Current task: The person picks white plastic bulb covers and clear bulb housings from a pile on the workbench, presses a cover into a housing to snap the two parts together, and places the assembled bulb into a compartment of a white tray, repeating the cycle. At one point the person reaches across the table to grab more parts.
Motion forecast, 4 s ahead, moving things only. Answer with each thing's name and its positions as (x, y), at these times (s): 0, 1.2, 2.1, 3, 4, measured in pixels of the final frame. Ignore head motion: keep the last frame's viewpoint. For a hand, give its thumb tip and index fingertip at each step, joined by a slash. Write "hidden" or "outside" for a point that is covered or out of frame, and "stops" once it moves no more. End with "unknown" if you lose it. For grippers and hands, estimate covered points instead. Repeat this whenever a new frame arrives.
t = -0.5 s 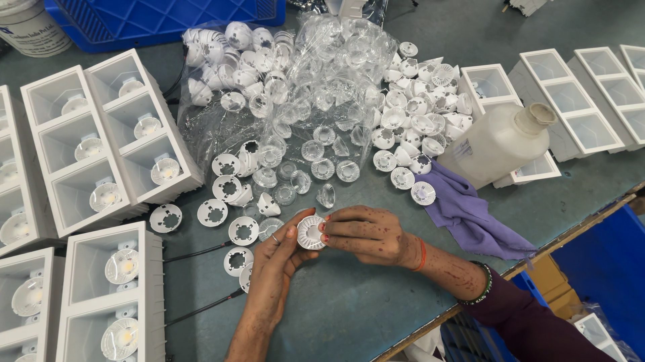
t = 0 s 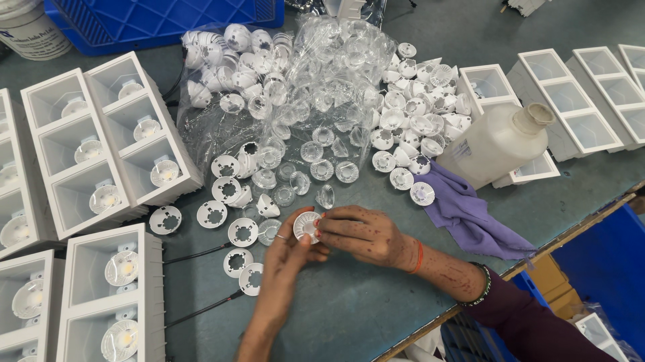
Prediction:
left hand: (306, 236)/(311, 213) (310, 235)/(306, 219) (290, 228)/(311, 222) (321, 242)/(305, 224) (302, 234)/(311, 234)
right hand: (335, 241)/(323, 234) (318, 242)/(298, 217) (316, 243)/(295, 213) (329, 220)/(315, 211) (328, 238)/(308, 216)

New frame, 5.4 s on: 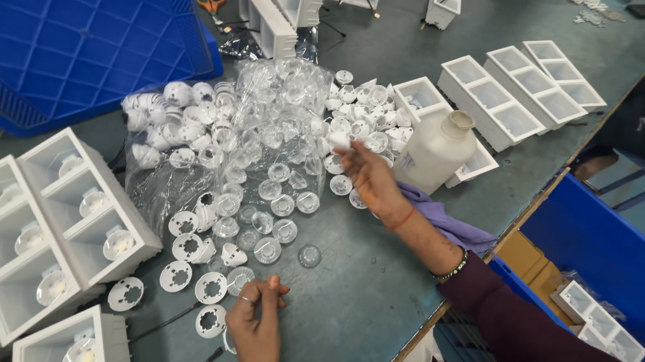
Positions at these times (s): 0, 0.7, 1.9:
left hand: (273, 281)/(280, 293) (272, 279)/(265, 269) (237, 283)/(235, 257)
right hand: (359, 144)/(344, 144) (304, 243)/(294, 233) (316, 270)/(303, 250)

